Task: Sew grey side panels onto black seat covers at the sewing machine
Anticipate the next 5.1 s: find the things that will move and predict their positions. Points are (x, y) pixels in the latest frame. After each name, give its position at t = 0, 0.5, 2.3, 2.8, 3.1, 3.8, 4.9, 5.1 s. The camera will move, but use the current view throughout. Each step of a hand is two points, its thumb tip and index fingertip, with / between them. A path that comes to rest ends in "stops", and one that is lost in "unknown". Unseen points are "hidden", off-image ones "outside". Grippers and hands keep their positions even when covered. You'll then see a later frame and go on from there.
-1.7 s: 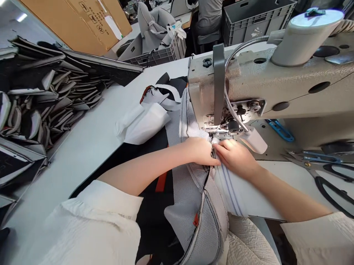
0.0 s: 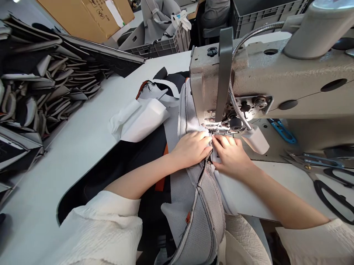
black and grey seat cover with orange stripe: (160, 180) (156, 171) (157, 152) (156, 157) (158, 148) (151, 141) (156, 151) (156, 148)
long white tape with purple stripes: (228, 191) (226, 187) hidden (233, 187) (230, 184) (237, 199) (233, 189) (232, 187)
left hand: (209, 146)/(206, 146) (202, 151)/(208, 143) (205, 143)/(208, 145) (207, 149)/(205, 153) (205, 139)/(202, 144) (193, 135)/(201, 138) (213, 150)/(208, 145) (212, 149)/(207, 145)
right hand: (211, 158)/(212, 138) (221, 148)/(213, 142) unknown

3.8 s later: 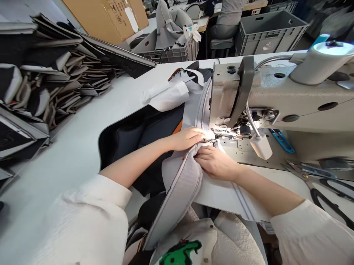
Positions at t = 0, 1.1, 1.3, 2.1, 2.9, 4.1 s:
black and grey seat cover with orange stripe: (163, 140) (165, 150) (165, 147) (168, 144) (166, 138) (165, 138)
long white tape with purple stripes: (241, 199) (236, 191) (236, 190) (246, 191) (246, 202) (232, 189)
left hand: (203, 138)/(209, 141) (219, 153)/(214, 148) (218, 152)/(213, 148) (190, 164)/(202, 152) (206, 155)/(199, 154) (211, 166)/(212, 155)
right hand: (200, 167)/(195, 167) (223, 148)/(217, 143) (222, 148)/(216, 143) (227, 158)/(224, 165) (211, 158)/(210, 161) (221, 149)/(216, 145)

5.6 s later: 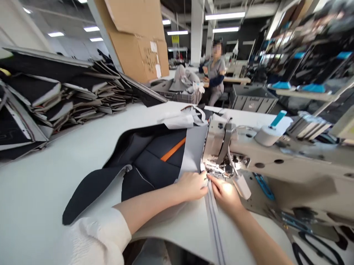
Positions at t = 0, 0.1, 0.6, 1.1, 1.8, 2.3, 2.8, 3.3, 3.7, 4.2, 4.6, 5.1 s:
black and grey seat cover with orange stripe: (160, 160) (160, 160) (150, 167) (157, 174) (162, 171) (160, 171) (160, 169) (162, 163) (162, 163) (161, 163) (162, 162) (161, 160)
long white tape with purple stripes: (215, 225) (213, 219) (214, 230) (220, 244) (232, 236) (221, 228) (217, 227) (214, 224) stops
left hand: (204, 187)/(206, 171) (199, 194)/(205, 172) (159, 224)/(168, 212) (200, 251)/(202, 236) (201, 211)/(206, 185) (199, 210)/(205, 186) (200, 203)/(204, 182) (200, 195)/(205, 175) (201, 194)/(205, 175) (200, 194)/(206, 172) (203, 190)/(206, 168) (205, 189)/(206, 168)
right hand: (214, 182)/(208, 175) (213, 181)/(207, 174) (205, 197)/(201, 190) (212, 194)/(208, 198) (218, 201)/(230, 211) (221, 188)/(221, 191) (213, 185)/(207, 177) stops

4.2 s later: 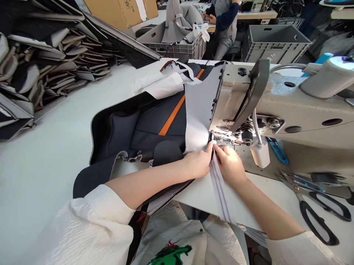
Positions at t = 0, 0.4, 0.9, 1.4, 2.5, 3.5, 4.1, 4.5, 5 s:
black and grey seat cover with orange stripe: (159, 135) (160, 134) (159, 131) (156, 132) (159, 131) (155, 139) (151, 143) (153, 136) (153, 135)
long white tape with purple stripes: (220, 191) (221, 192) (220, 192) (216, 183) (221, 191) (227, 197) (220, 196) (217, 189) (216, 189)
left hand: (205, 165)/(211, 142) (209, 161)/(211, 138) (210, 159)/(211, 138) (210, 157)/(211, 136) (208, 164)/(211, 150) (202, 198)/(201, 199) (207, 195)/(211, 163) (208, 178)/(211, 152) (205, 179)/(207, 158)
right hand: (218, 154)/(213, 145) (219, 153)/(214, 144) (219, 153)/(213, 146) (221, 154)/(211, 144) (217, 154)/(212, 148) (221, 157)/(215, 146) (219, 160)/(211, 152) (219, 153)/(217, 148) (219, 154)/(216, 151)

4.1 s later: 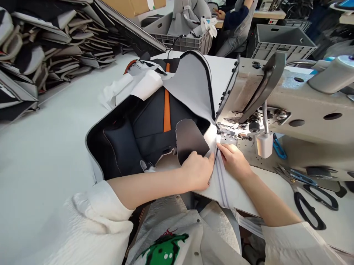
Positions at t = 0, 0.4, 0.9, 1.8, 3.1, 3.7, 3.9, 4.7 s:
black and grey seat cover with orange stripe: (158, 131) (160, 125) (160, 124) (160, 120) (156, 114) (150, 120) (142, 132) (136, 124)
long white tape with purple stripes: (222, 183) (218, 178) (218, 178) (216, 178) (212, 172) (217, 179) (220, 185) (218, 185)
left hand: (209, 182)/(214, 153) (211, 168)/(215, 144) (208, 168)/(211, 149) (208, 151)/(212, 143) (207, 137)/(208, 135) (197, 148)/(199, 148) (207, 170)/(197, 161) (211, 152)/(212, 153)
right hand: (222, 151)/(215, 144) (222, 145)/(220, 141) (222, 146)/(219, 144) (218, 149)/(213, 143) (220, 150)/(209, 142) (224, 151)/(218, 152) (222, 152)/(215, 151) (302, 209)/(300, 192)

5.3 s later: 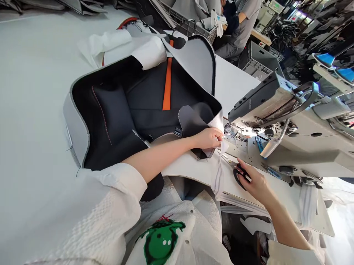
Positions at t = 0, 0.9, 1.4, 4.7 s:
large black-handled scissors: (238, 171) (269, 185) (229, 170) (269, 179)
right hand: (240, 175)/(237, 161) (265, 186)/(265, 177) (229, 166)/(224, 157) (203, 147)/(194, 146)

